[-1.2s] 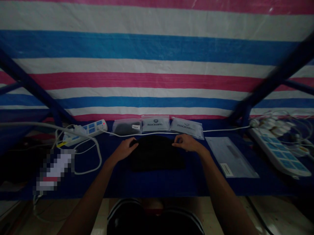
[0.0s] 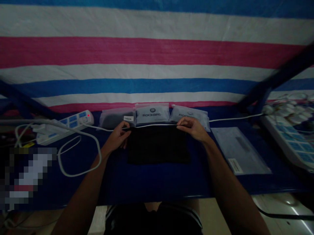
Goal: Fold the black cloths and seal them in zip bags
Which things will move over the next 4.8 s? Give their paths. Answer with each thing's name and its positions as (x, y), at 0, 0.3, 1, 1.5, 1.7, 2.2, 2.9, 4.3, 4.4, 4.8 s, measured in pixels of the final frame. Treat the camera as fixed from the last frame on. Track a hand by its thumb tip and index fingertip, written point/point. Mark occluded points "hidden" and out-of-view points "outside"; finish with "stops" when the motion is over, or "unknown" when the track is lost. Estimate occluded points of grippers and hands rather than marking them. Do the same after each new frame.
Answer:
black cloth: (157, 145) (158, 145) (159, 156) (160, 155) (160, 154) (160, 151) (164, 147) (159, 155) stops
left hand: (133, 131)/(130, 129) (134, 130)/(134, 127) (133, 162)/(136, 151) (142, 139)/(139, 139) (140, 136)/(137, 138) (138, 134)/(137, 133) (158, 159)/(160, 144) (158, 165)/(156, 148) (155, 158)/(157, 145) (157, 159)/(159, 143)
right hand: (176, 127)/(179, 126) (175, 127)/(176, 125) (178, 142)/(174, 137) (178, 139)/(172, 135) (177, 140)/(175, 139) (175, 133)/(175, 132) (175, 127)/(176, 127) (162, 155)/(167, 137) (161, 156)/(160, 139) (160, 157)/(161, 140)

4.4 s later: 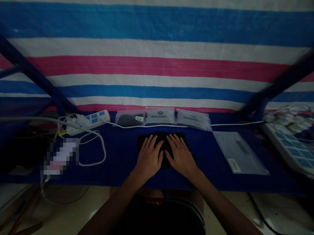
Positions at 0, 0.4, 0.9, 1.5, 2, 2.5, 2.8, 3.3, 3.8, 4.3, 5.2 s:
black cloth: (164, 151) (165, 151) (166, 150) (164, 152) (159, 156) (164, 160) (164, 159) (164, 156) (164, 154) (163, 156) (162, 150)
left hand: (161, 152)/(164, 142) (163, 153)/(165, 140) (164, 154)/(166, 140) (161, 156)/(164, 143) (166, 173)/(173, 158) (164, 191)/(173, 187) (151, 180)/(166, 176) (159, 158)/(160, 158) (159, 158)/(160, 157) (158, 162)/(161, 161) (152, 146)/(151, 144)
right hand: (167, 151)/(167, 137) (166, 153)/(167, 138) (171, 151)/(176, 135) (191, 144)/(194, 134) (190, 145)/(189, 140) (190, 145)/(189, 141) (189, 146)/(188, 142) (178, 191)/(172, 161) (181, 176)/(171, 165) (182, 177)/(173, 170) (174, 143)/(175, 148)

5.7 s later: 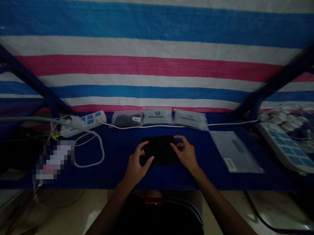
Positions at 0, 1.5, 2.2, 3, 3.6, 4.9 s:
left hand: (152, 155)/(148, 143) (146, 153)/(150, 146) (146, 153)/(149, 145) (158, 153)/(156, 140) (158, 154)/(156, 141) (152, 155)/(159, 146)
right hand: (171, 143)/(173, 138) (172, 144)/(169, 141) (173, 144)/(171, 141) (171, 147)/(167, 138) (160, 150)/(159, 137) (186, 137)/(184, 130)

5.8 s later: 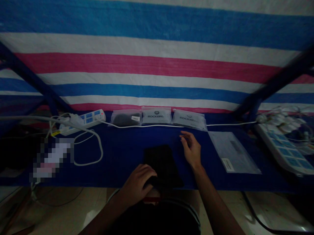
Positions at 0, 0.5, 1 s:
black cloth: (161, 166) (160, 155) (159, 156)
left hand: (149, 182)/(157, 179) (152, 157)/(150, 157) (152, 158)/(150, 157)
right hand: (182, 137)/(181, 132) (177, 153)/(168, 146) (164, 163)/(166, 153)

